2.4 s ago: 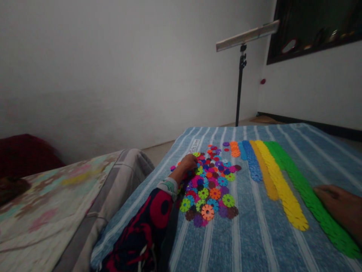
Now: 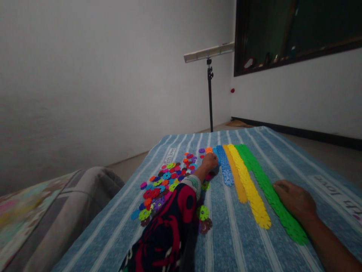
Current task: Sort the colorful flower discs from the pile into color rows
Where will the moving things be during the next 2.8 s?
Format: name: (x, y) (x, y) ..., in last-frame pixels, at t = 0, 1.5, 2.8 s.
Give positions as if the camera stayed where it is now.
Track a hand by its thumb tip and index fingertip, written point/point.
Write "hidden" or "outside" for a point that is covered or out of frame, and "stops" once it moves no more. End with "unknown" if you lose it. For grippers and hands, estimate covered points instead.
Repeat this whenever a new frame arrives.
left hand: (214, 165)/(216, 164) (187, 162)/(187, 161) (189, 160)/(192, 158)

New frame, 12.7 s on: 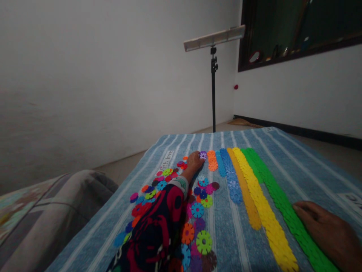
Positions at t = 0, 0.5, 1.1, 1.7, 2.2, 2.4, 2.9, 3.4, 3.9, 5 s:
orange flower disc: (188, 233) (188, 233) (188, 233) (188, 233) (193, 235) (191, 224) (185, 217) (180, 211) (180, 211) hidden
purple flower disc: (200, 225) (200, 225) (200, 225) (200, 225) (200, 225) (200, 225) (200, 225) (202, 227) (204, 230) (201, 169)
left hand: (202, 159)/(200, 155) (196, 160)/(197, 157) (181, 187)/(184, 188) (181, 213)/(183, 214) (195, 243)/(197, 235) (192, 230)/(193, 226) (198, 239)/(202, 233) (203, 245)/(208, 241) (203, 227)/(206, 229) (198, 169)/(202, 167)

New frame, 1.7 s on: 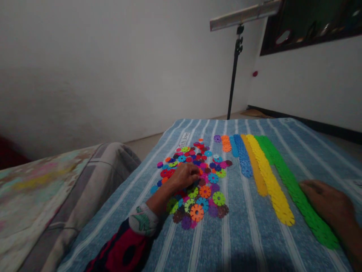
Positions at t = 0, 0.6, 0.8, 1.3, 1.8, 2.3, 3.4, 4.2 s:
orange flower disc: (205, 191) (207, 192) (205, 185) (201, 182) (197, 177) stops
purple flower disc: (215, 188) (215, 188) (215, 188) (215, 188) (216, 189) (217, 189) (214, 147) (216, 138)
left hand: (197, 177)/(198, 179) (208, 197)/(210, 193) (205, 190)/(206, 188) (211, 194)/(214, 192) (215, 198)/(219, 198) (215, 187)/(217, 190) (211, 148)/(214, 147) (211, 140)/(213, 138)

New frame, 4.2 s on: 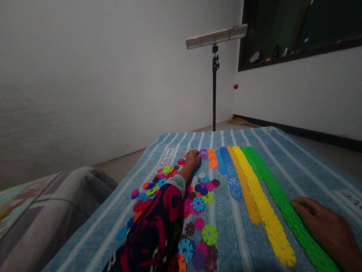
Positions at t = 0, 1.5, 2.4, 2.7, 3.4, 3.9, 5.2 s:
left hand: (198, 157)/(201, 154) (201, 158)/(202, 155) (201, 159)/(204, 157) (201, 159)/(204, 156) (188, 177)/(191, 178) (190, 197)/(193, 198) (175, 218)/(177, 216)
right hand: (294, 202)/(291, 206) (294, 203)/(290, 205) (294, 202)/(291, 205) (294, 202)/(291, 205) (295, 201)/(291, 204) (297, 202)/(293, 204) (302, 205)/(302, 207)

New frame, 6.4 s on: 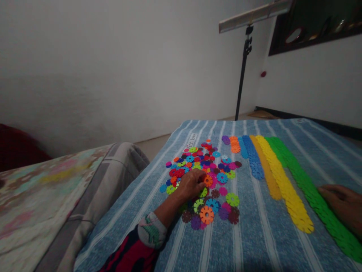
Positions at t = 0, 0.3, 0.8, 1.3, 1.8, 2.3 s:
orange flower disc: (208, 181) (209, 183) (214, 184) (218, 185) (221, 183) (224, 181)
left hand: (202, 185)/(202, 184) (203, 185)/(206, 184) (210, 187)/(207, 186) (212, 189)/(210, 185) (214, 186)/(212, 183) (221, 181)/(213, 179)

